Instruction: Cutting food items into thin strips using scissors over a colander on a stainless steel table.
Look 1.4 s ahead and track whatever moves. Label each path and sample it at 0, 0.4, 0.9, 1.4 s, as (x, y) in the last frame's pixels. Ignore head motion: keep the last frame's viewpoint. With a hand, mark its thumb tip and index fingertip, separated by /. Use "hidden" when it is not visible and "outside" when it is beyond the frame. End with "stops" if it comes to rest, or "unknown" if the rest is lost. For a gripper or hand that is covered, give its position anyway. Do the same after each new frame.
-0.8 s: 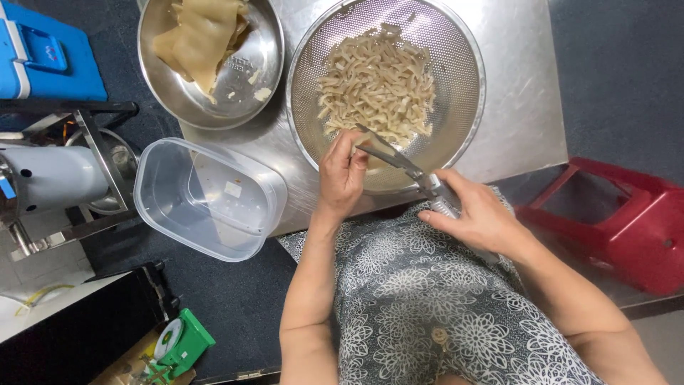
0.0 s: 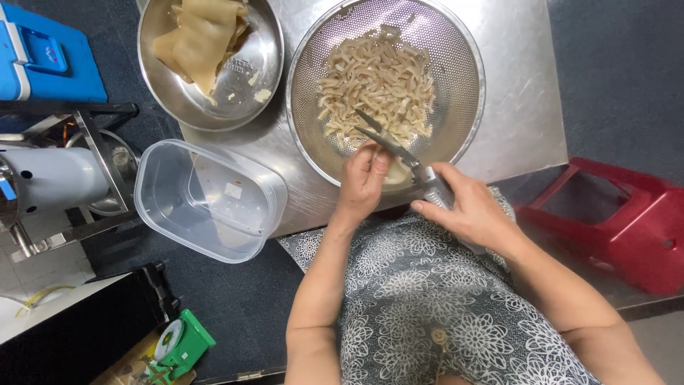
pale piece of pork skin: (394, 171) (392, 172) (369, 160) (375, 163)
left hand: (388, 155)/(400, 157) (387, 154)/(391, 169) (362, 143)/(368, 138) (370, 147)/(376, 147)

